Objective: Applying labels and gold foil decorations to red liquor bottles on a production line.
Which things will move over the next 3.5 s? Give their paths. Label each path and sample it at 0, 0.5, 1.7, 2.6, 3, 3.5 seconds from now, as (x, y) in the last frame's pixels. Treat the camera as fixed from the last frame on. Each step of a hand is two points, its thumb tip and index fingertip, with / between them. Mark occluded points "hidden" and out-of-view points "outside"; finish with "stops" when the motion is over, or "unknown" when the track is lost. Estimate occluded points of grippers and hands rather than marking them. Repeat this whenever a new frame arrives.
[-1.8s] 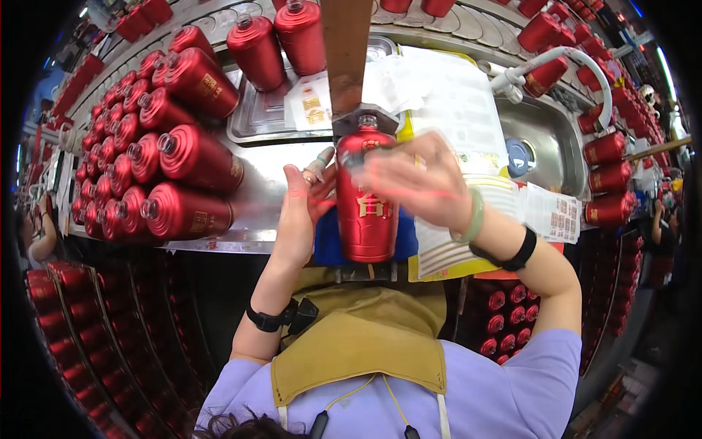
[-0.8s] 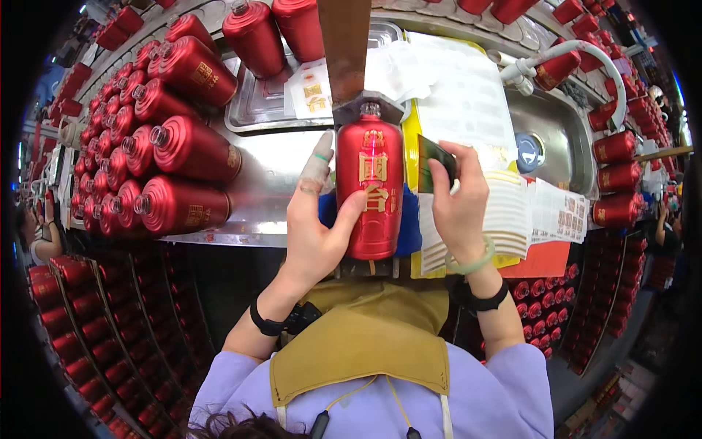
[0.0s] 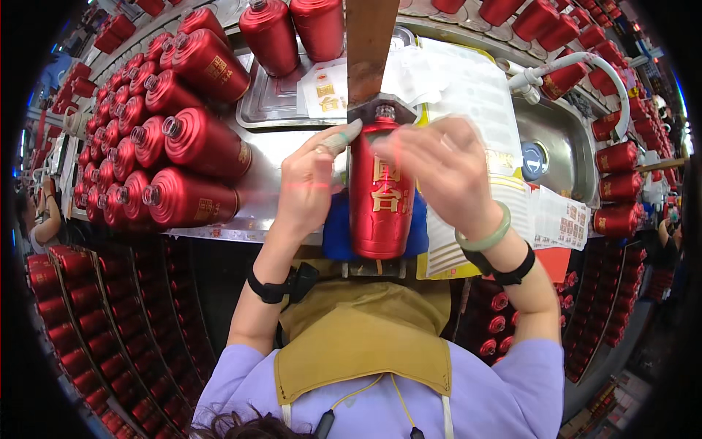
dark green scraper card: (378, 143) (374, 233) hidden hidden (528, 150) (450, 226)
gold patterned band decal with green emblem: (496, 157) (496, 157) (496, 157) (519, 162) (449, 187) (383, 237)
left hand: (337, 147)/(353, 126) (294, 162)/(335, 143) (391, 198)/(358, 156) (337, 163)/(306, 110) (429, 131)/(449, 134) (350, 221)/(345, 196)
right hand: (403, 160)/(387, 140) (399, 242)/(385, 247) (525, 148)/(525, 150) (515, 152)/(525, 154) (471, 152)/(478, 162) (414, 225)/(425, 226)

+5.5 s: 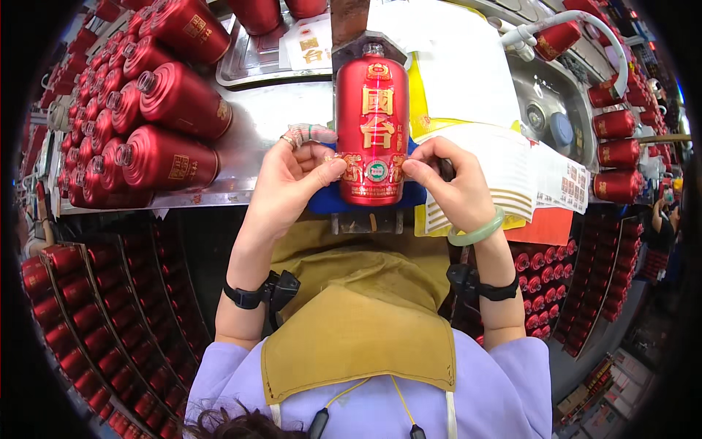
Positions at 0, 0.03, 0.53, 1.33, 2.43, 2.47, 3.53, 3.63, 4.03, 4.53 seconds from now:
dark green scraper card: (444, 169) (444, 169) (445, 169) (449, 156) (432, 168) (438, 165) (418, 172) (436, 169) (415, 181) (389, 159)
right hand: (407, 166)/(413, 167) (408, 166)/(412, 167) (406, 167)/(411, 168) (451, 144)/(443, 128) (441, 143)/(434, 127) (445, 142)/(437, 125) (422, 158)/(428, 147) (436, 154)/(441, 143) (420, 166)/(427, 153) (393, 151)/(396, 131)

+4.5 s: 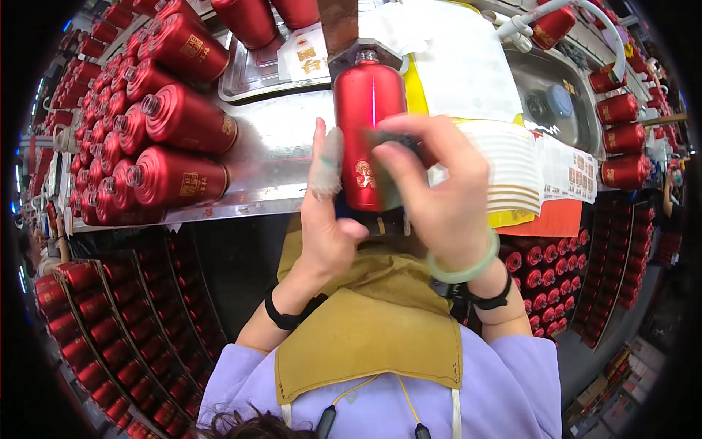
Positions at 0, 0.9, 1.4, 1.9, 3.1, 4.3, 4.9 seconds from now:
dark green scraper card: (389, 165) (364, 128) (352, 203) (407, 115) (441, 171) (377, 173) (381, 185)
left hand: (364, 217)/(337, 129) (382, 198)/(309, 144) (379, 200)/(328, 143) (362, 201)/(324, 145) (379, 201)/(372, 171) (369, 194)/(334, 145) (360, 197)/(332, 146)
right hand: (393, 156)/(394, 136) (386, 161)/(369, 151) (374, 194)/(362, 179) (410, 146)/(407, 133) (447, 159)/(454, 148) (393, 177)/(384, 167) (405, 183)/(397, 175)

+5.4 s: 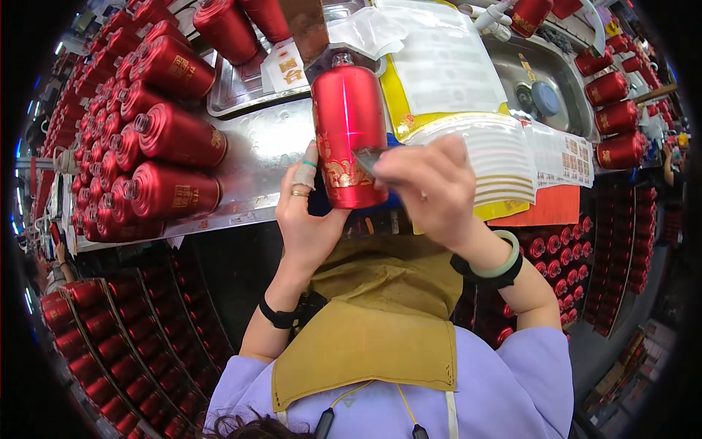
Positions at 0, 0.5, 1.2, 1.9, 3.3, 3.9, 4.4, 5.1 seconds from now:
dark green scraper card: (371, 164) (369, 191) (476, 165) (469, 197) (424, 204) (424, 202) (436, 201) (436, 201)
gold patterned band decal with green emblem: (348, 172) (359, 170) (362, 168) (365, 167) (364, 167) (367, 166) (358, 169) (364, 170)
thin gold foil strip: hidden hidden hidden (424, 189) (369, 200) (380, 197) (377, 200) (374, 200)
left hand: (347, 193)/(313, 142) (349, 195)/(314, 148) (348, 197)/(342, 156) (358, 199)/(318, 150) (356, 201)/(318, 153) (353, 208)/(347, 206) (346, 200)/(330, 187) (352, 201)/(348, 191)
right hand: (394, 186)/(388, 182) (397, 206)/(381, 199) (454, 166)/(473, 159) (442, 192)/(447, 187) (385, 198)/(395, 198) (385, 198)/(393, 197) (399, 197)/(408, 197) (399, 198)/(408, 198)

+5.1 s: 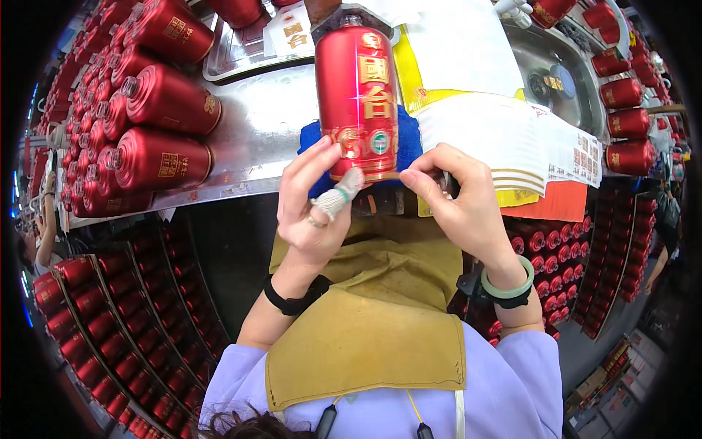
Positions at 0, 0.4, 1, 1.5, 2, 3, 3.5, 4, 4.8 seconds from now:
dark green scraper card: (448, 182) (448, 182) (448, 179) (447, 178) (445, 178) (439, 172) (441, 173) (503, 169) hidden
gold patterned band decal with green emblem: (371, 142) (357, 143) (369, 140) (351, 141) (329, 141) (381, 138) (382, 138) (365, 138) hidden
thin gold foil strip: (380, 176) (379, 176) (376, 175) (370, 177) (373, 176) (372, 178) (366, 178) (355, 176) (357, 181)
square gold character decal: (554, 83) (554, 83) (554, 83) (554, 83) (554, 83) (554, 83) (554, 83) (554, 83) (566, 91)
left hand: (355, 175)/(352, 164) (345, 174)/(320, 161) (361, 171)/(364, 161) (342, 173)/(334, 161) (346, 176)/(321, 158) (347, 175)/(341, 169) (388, 182)/(347, 151) (334, 172)/(327, 147) (348, 174)/(302, 116)
right hand: (408, 176)/(417, 177) (407, 174)/(417, 175) (409, 172)/(418, 173) (405, 171)/(415, 172) (401, 172)/(414, 172) (394, 165)/(413, 174) (445, 144)/(438, 132) (499, 153)/(496, 144) (550, 115)/(551, 110)

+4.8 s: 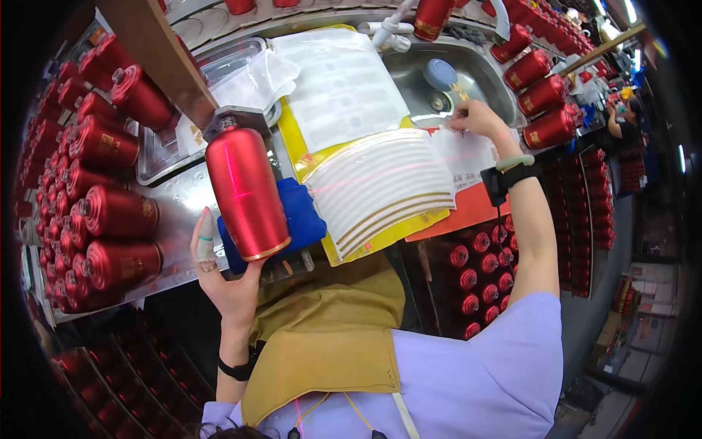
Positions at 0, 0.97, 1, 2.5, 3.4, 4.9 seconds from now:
dark green scraper card: hidden (289, 170) (290, 169) (289, 147) (279, 233) (286, 151)
square gold character decal: (460, 97) (226, 178) stops
left hand: (261, 248)/(211, 213) (262, 218)/(211, 170) (254, 205)/(211, 165) (256, 197)/(227, 165) (223, 189)/(225, 165) (249, 197)/(222, 162)
right hand: (453, 125)/(453, 118) (249, 180)/(255, 178) (248, 177)/(254, 175) (239, 169)/(266, 128) (276, 224)/(270, 205) (243, 167)/(268, 154)

